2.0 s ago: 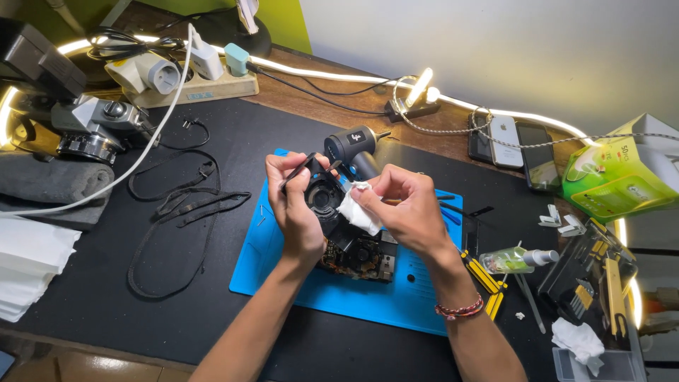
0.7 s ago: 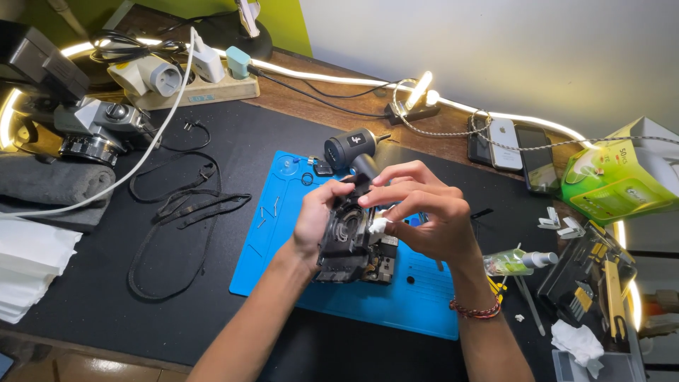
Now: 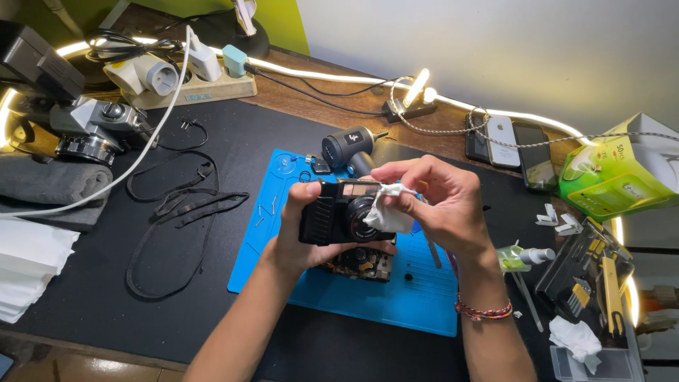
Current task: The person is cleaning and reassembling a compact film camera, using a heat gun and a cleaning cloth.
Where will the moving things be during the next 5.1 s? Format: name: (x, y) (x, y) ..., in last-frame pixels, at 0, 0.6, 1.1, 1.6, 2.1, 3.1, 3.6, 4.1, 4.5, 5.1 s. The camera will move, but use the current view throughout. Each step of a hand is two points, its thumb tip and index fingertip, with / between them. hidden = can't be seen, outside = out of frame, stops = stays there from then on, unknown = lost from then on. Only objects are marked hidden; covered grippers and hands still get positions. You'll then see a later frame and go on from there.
black Canon camera front cover: (345, 215) (346, 230) (353, 226) (353, 227) (350, 222) (348, 212) (356, 213) (344, 194) (335, 184) (351, 192)
crumpled white cleaning tissue: (389, 210) (378, 227) (432, 211) (393, 219) (447, 210) (428, 205) (417, 181) (431, 171) (415, 167) (402, 135)
left hand: (317, 184)/(386, 179) (352, 214)/(382, 217) (314, 194)/(410, 184) (343, 214)/(399, 186) (302, 187)/(400, 175) (298, 160)/(393, 163) (308, 164)/(399, 166) (289, 156)/(373, 148) (284, 149)/(353, 149) (308, 156)/(375, 153)
right hand: (376, 196)/(395, 199) (374, 207)/(384, 213) (422, 187)/(440, 194) (389, 210)/(399, 213) (441, 188)/(454, 188) (428, 185)/(432, 179) (424, 166)/(431, 158) (436, 162)/(445, 147) (425, 161)/(433, 153) (401, 164)/(408, 151)

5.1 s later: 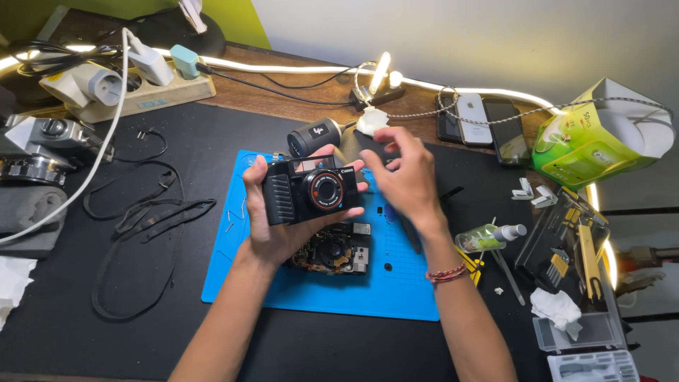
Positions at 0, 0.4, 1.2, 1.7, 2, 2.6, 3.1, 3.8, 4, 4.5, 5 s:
black Canon camera front cover: (312, 190) (285, 180) (144, 248) (171, 234) (179, 236) (169, 236) (171, 232) (173, 233) (173, 235) (168, 240) (171, 229)
black handheld heat gun blower: (315, 138) (328, 139) (243, 221) (178, 252) (180, 245) (193, 235) (203, 232) (210, 233) (210, 234) (192, 263) (214, 231)
left hand: (259, 158)/(334, 147) (225, 154)/(305, 134) (28, 259)/(156, 181) (81, 239)/(181, 172) (99, 233)/(191, 171) (78, 238)/(178, 174) (82, 235)/(177, 176) (82, 235)/(177, 176) (80, 236)/(177, 176) (82, 237)/(180, 174) (77, 232)/(172, 179)
right hand: (367, 154)/(373, 140) (335, 176)/(341, 147) (283, 226)/(247, 185) (226, 254)/(197, 194) (238, 236)/(195, 227) (246, 236)/(206, 194) (256, 227)/(216, 188) (265, 230)/(231, 187) (266, 230)/(229, 190) (255, 254)/(215, 211) (272, 226)/(232, 192)

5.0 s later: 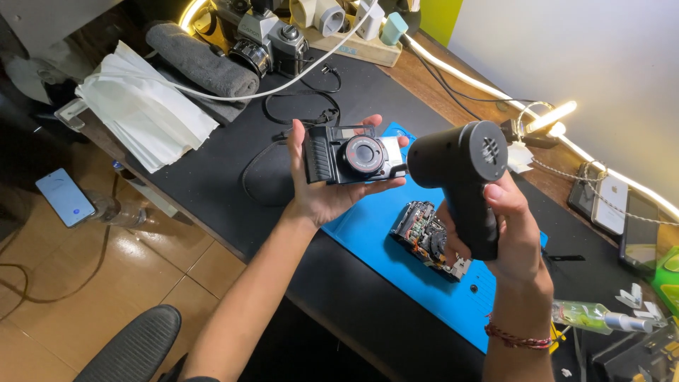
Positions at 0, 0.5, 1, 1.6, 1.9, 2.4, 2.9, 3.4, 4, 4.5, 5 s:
black Canon camera front cover: (354, 155) (355, 156) (355, 149) (364, 158) (380, 175) (387, 181) (390, 200) (355, 155) (353, 155) (431, 184) (403, 171)
black handheld heat gun blower: (460, 171) (448, 187) (456, 191) (442, 192) (446, 167) (443, 169) (427, 180) (456, 185) (474, 155) (527, 170) (457, 141)
left hand: (297, 119)/(376, 116) (313, 137)/(364, 114) (314, 138)/(355, 120) (397, 202)/(357, 94) (398, 225)/(390, 116) (399, 231)/(399, 123) (420, 237)/(399, 129) (375, 189)/(351, 93) (381, 188)/(351, 96) (446, 233)/(445, 115) (422, 215)/(399, 97)
right hand: (492, 192)/(448, 150) (484, 213)/(419, 183) (498, 233)/(433, 213) (464, 211)/(431, 180) (464, 187)/(440, 153) (465, 187)/(437, 154) (448, 191)/(426, 175) (483, 193)/(446, 173) (494, 169)/(487, 173) (550, 182)/(534, 183) (474, 158)/(467, 153)

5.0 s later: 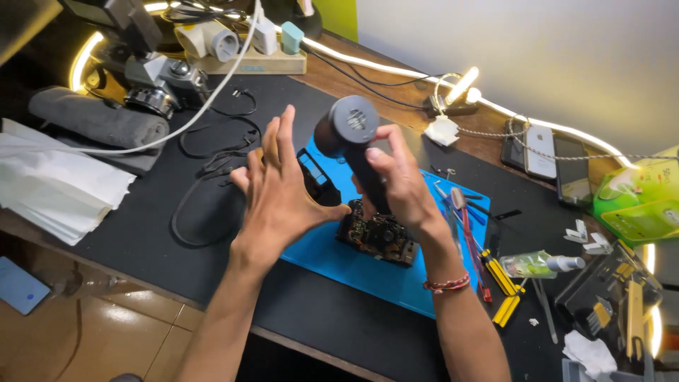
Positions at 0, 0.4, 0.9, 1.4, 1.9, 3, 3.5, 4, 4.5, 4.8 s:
black Canon camera front cover: (315, 178) (210, 192) (153, 219) (258, 183) (454, 205) (561, 331) (524, 361) (440, 273) (434, 252) (396, 221)
black handheld heat gun blower: (352, 139) (254, 95) (184, 141) (311, 127) (528, 185) outside outside (549, 327) (556, 257) (513, 239)
left hand: (349, 215)/(288, 110) (254, 214)/(164, 147) (209, 239)/(115, 181) (292, 215)/(231, 137) (464, 245)/(457, 156) (540, 372)/(586, 286) outside/(554, 311) (442, 323)/(453, 228) (459, 310)/(443, 197) (415, 231)/(396, 160)
right hand: (370, 152)/(368, 147) (266, 108)/(274, 112) (199, 147)/(194, 148) (325, 143)/(329, 134) (542, 204)/(531, 196) outside outside (615, 369)/(524, 305) (586, 289)/(516, 273) (563, 274)/(499, 235)

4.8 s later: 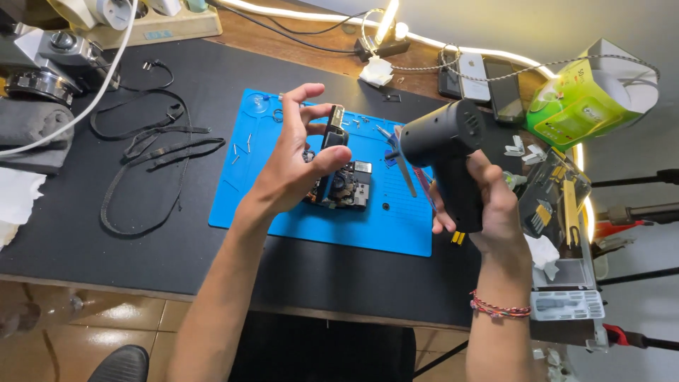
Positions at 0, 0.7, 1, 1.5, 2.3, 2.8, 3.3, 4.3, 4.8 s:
black Canon camera front cover: (331, 151) (194, 151) (249, 153) (303, 103) (273, 101) (276, 104) (282, 100) (274, 100) (275, 99)
black handheld heat gun blower: (446, 146) (292, 188) (365, 117) (379, 83) (352, 42) (347, 39) (340, 22) (329, 27) (346, 33)
left hand: (344, 150)/(322, 92) (186, 124)/(169, 99) (240, 128)/(239, 98) (236, 56)/(328, 58) (201, 73)/(289, 56) (212, 76)/(291, 60) (223, 72)/(297, 57) (216, 75)/(288, 59) (214, 73)/(289, 58)
right hand: (491, 166)/(436, 149) (315, 189)/(299, 182) (384, 138)/(365, 101) (385, 107)/(404, 76) (329, 72)/(339, 53) (321, 75)/(333, 61) (353, 70)/(361, 61) (342, 40)/outside (346, 43)/outside

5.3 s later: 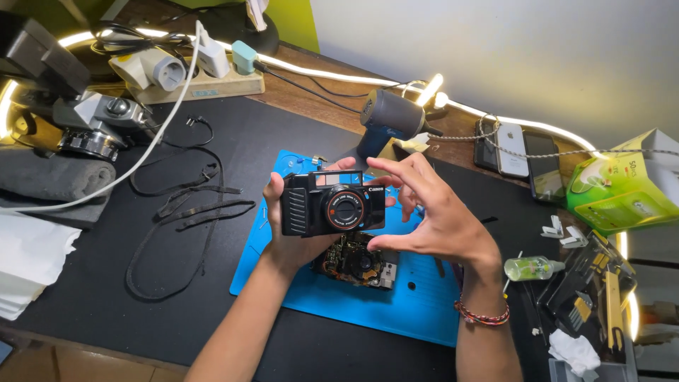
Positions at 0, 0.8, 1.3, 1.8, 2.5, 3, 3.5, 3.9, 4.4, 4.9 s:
black Canon camera front cover: (333, 204) (350, 212) (376, 193) (391, 190) (394, 196) (396, 203) (395, 205) (390, 202) (370, 220) (350, 232)
left hand: (269, 171)/(351, 155) (298, 174)/(370, 173) (353, 210)/(348, 151) (363, 217)/(349, 150) (368, 223)/(358, 159) (371, 228)/(362, 170) (369, 230)/(362, 171) (366, 223)/(357, 170) (350, 249)/(356, 186) (327, 264)/(326, 205)
right hand: (366, 245)/(370, 159) (377, 242)/(368, 177) (402, 222)/(402, 163) (414, 221)/(415, 162) (417, 233)/(419, 172) (419, 242)/(417, 180) (418, 245)/(418, 183) (413, 241)/(407, 180) (392, 260)/(389, 191) (395, 277)/(404, 220)

